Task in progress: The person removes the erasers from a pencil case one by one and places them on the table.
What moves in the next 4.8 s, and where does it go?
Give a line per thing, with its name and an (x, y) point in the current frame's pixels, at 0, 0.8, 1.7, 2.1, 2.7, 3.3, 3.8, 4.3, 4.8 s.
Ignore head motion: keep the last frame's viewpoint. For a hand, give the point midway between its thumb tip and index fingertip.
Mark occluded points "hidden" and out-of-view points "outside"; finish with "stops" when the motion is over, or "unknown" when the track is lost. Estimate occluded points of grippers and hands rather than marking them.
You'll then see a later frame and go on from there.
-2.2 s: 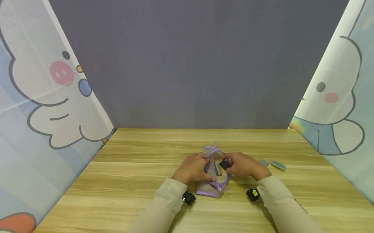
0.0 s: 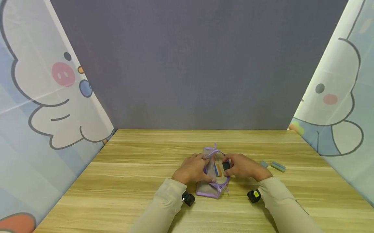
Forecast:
black eraser: (226, 166) (226, 164) (226, 164) (226, 165) (226, 165) (226, 164) (228, 165) (232, 164) (235, 165)
right hand: (224, 171) (224, 170) (224, 169) (224, 169) (224, 169) (224, 168) (226, 169) (230, 167) (233, 169)

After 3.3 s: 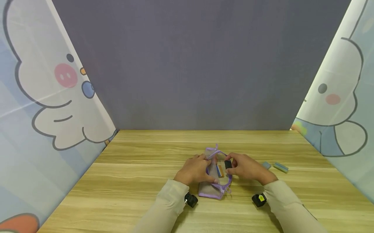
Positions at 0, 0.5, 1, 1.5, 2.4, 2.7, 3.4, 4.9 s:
black eraser: (228, 164) (230, 165) (234, 164) (237, 166) (243, 162) (248, 163) (253, 163) (261, 166)
left hand: (215, 175) (214, 176) (211, 183) stops
right hand: (227, 169) (228, 170) (232, 168) (236, 169) (243, 166) (248, 167) (253, 167) (261, 169)

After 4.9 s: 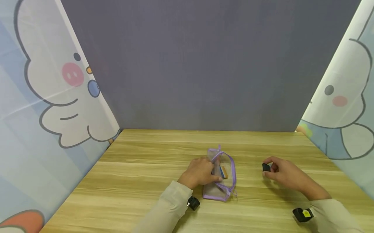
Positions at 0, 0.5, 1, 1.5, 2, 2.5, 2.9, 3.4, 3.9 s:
black eraser: (266, 168) (270, 167) (275, 168) (280, 171) (282, 172) (281, 173) (281, 174) (280, 176) (278, 177)
right hand: (266, 171) (271, 171) (276, 171) (281, 174) (283, 175) (283, 177) (282, 178) (281, 180) (279, 181)

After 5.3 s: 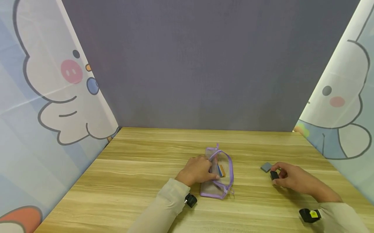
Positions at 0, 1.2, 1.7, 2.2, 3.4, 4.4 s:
right hand: (275, 180) (275, 178) (274, 177) (275, 176) (276, 172) (245, 164)

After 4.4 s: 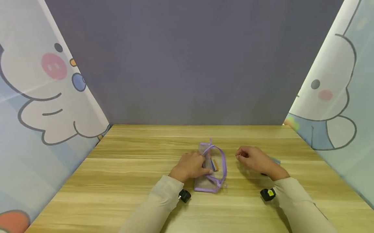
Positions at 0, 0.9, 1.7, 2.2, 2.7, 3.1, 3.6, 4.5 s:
right hand: (239, 159) (223, 161) (217, 160) (212, 163) (213, 165) (214, 168) (216, 170) (215, 167)

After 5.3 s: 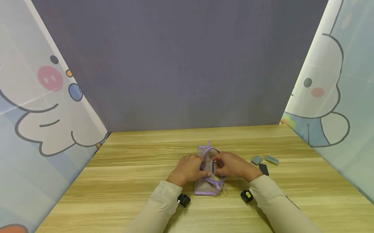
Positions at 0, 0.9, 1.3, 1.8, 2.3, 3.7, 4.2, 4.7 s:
left hand: (206, 174) (209, 167) stops

